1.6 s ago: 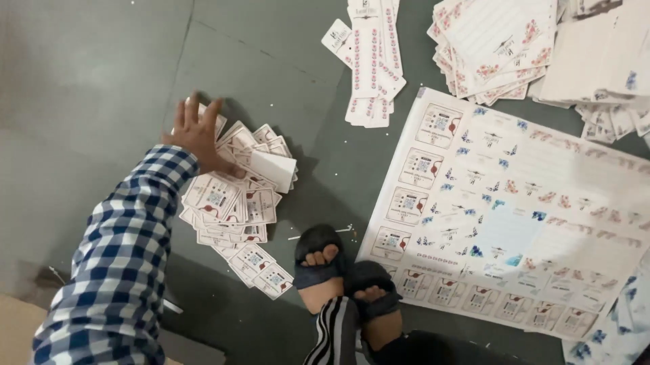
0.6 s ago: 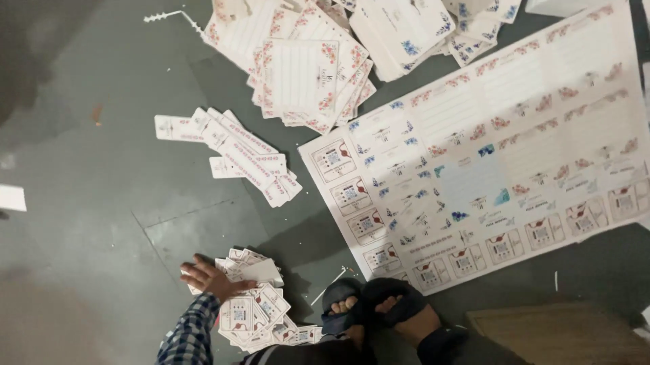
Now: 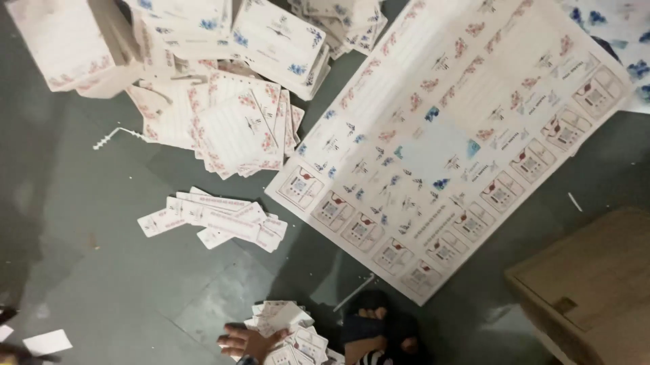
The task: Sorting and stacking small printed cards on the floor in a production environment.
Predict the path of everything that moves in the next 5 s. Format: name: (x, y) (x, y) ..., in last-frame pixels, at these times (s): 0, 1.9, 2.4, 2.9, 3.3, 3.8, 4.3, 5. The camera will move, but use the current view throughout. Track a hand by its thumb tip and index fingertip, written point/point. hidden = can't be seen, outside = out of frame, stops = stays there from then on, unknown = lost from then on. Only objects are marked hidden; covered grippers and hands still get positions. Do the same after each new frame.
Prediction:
bunch of narrow pink-patterned tags: (218, 218) (218, 218) (218, 218) (231, 226) (239, 236) (230, 251) (230, 317) (249, 306)
single narrow pink-patterned tag: hidden hidden hidden hidden (138, 346) (138, 346) (138, 346) (144, 300)

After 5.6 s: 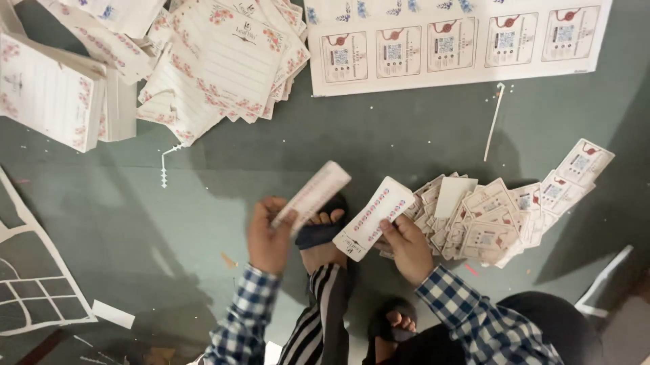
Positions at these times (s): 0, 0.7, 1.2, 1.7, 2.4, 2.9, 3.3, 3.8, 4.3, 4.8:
bunch of narrow pink-patterned tags: (375, 218) (374, 225) (226, 187) (165, 192) stops
stack of pink floral cards: (230, 58) (230, 58) (230, 58) (230, 58) (237, 56) (232, 61) (268, 141) (276, 155) (276, 157) (285, 156)
left hand: (296, 215)/(288, 207) (368, 220)/(373, 198) (237, 212)/(235, 197) (224, 132)/(183, 91) (243, 78)/(188, 41) (230, 73)/(194, 29) (271, 137)/(273, 132) (304, 167)/(324, 139) (306, 173)/(309, 160) (314, 172)/(318, 160)
right hand: (388, 225)/(379, 227) (372, 237)/(373, 215) (378, 225)/(378, 197) (371, 233)/(364, 218) (359, 233)/(353, 227) (356, 235)/(350, 226) (355, 228)/(352, 217) (342, 185)/(357, 140) (337, 183)/(351, 153) (330, 178)/(340, 149)

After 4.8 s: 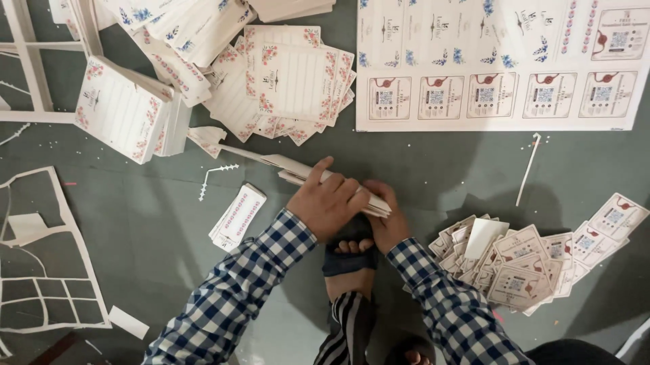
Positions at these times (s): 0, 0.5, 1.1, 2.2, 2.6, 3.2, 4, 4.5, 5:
stack of pink floral cards: (325, 182) (390, 211) (384, 189) (386, 196) (388, 200) (409, 224) (411, 239) (403, 214) (392, 219)
small bunch of pink floral cards: (295, 81) (295, 81) (295, 81) (295, 81) (295, 81) (295, 81) (285, 83) (333, 163) hidden
left hand: (357, 202)/(362, 191) (364, 222)/(357, 202) (364, 194)/(356, 178) (362, 202)/(354, 183) (357, 200)/(352, 184) (294, 154)/(262, 116) (295, 85)/(230, 50) (319, 179)/(306, 161) (361, 227)/(327, 187)
right hand: (365, 207)/(376, 179) (405, 213)/(418, 185) (401, 201)/(411, 178) (416, 202)/(415, 185) (400, 211)/(414, 191) (425, 233)/(426, 212) (427, 243)/(432, 225) (408, 223)/(408, 204) (414, 241)/(417, 215)

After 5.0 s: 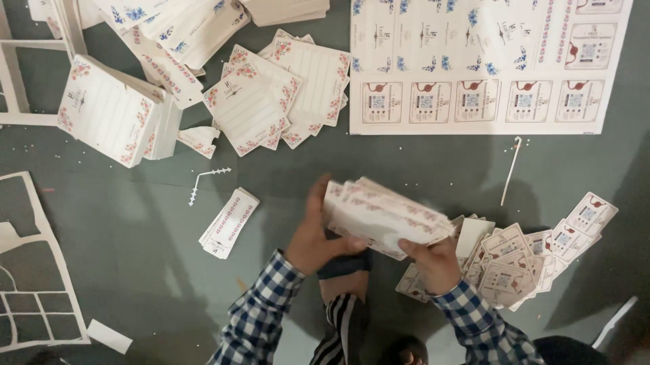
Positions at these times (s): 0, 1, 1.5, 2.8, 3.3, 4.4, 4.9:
stack of pink floral cards: (386, 217) (404, 216) (403, 227) (400, 219) (404, 219) (386, 218) (375, 210)
fanned bunch of pink floral cards: (274, 96) (281, 90) (298, 92) (311, 151) (299, 187) hidden hidden
left hand: (357, 225)/(323, 186) (258, 113)/(230, 65) (286, 108)/(240, 58) (300, 163)/(278, 147) (285, 195)/(272, 171) (356, 221)/(351, 187) (357, 227)/(340, 174)
right hand: (407, 239)/(410, 213) (416, 234)/(422, 221) (418, 245)/(419, 228) (418, 233)/(419, 217) (421, 226)/(419, 209) (398, 227)/(415, 194) (394, 236)/(412, 191)

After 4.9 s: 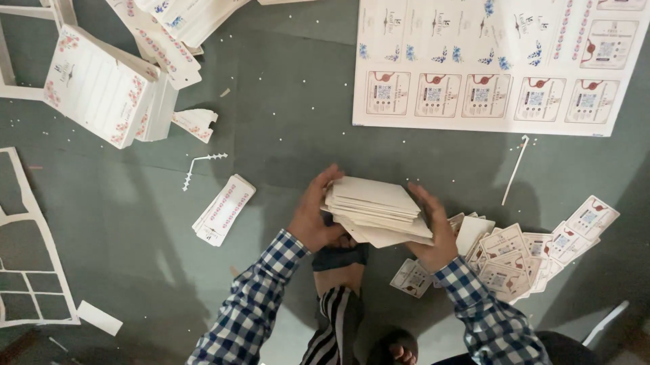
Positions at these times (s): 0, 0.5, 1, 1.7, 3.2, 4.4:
stack of pink floral cards: (376, 209) (372, 209) (372, 205) (378, 212) (374, 207) (355, 228)
left hand: (357, 226)/(341, 171) (352, 215)/(342, 176) (349, 207)/(341, 177) (351, 207)/(342, 181) (349, 225)/(324, 175) (322, 249)/(311, 214)
right hand: (394, 236)/(414, 192) (393, 229)/(417, 186) (391, 218)/(407, 192) (386, 219)/(399, 195) (388, 216)/(393, 200) (397, 217)/(372, 202)

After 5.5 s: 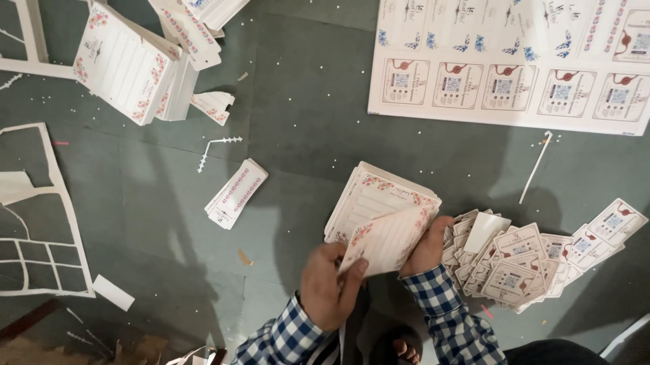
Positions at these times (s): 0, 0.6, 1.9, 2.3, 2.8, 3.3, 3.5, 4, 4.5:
stack of pink floral cards: (382, 208) (395, 215) (373, 213) (338, 199) (343, 196) (330, 195) stops
left hand: (355, 263)/(339, 239) (268, 214)/(257, 192) (340, 232)/(328, 197) (350, 211)/(352, 189) (321, 201)/(330, 168) (313, 217)/(284, 168) (298, 206)/(295, 174) (317, 203)/(303, 166) (326, 214)/(301, 169)
right hand: (453, 215)/(409, 195) (436, 210)/(397, 194) (387, 221)/(396, 188) (369, 220)/(375, 176) (368, 211)/(367, 182) (350, 218)/(350, 187) (356, 210)/(357, 185) (354, 204)/(358, 178) (349, 210)/(351, 193)

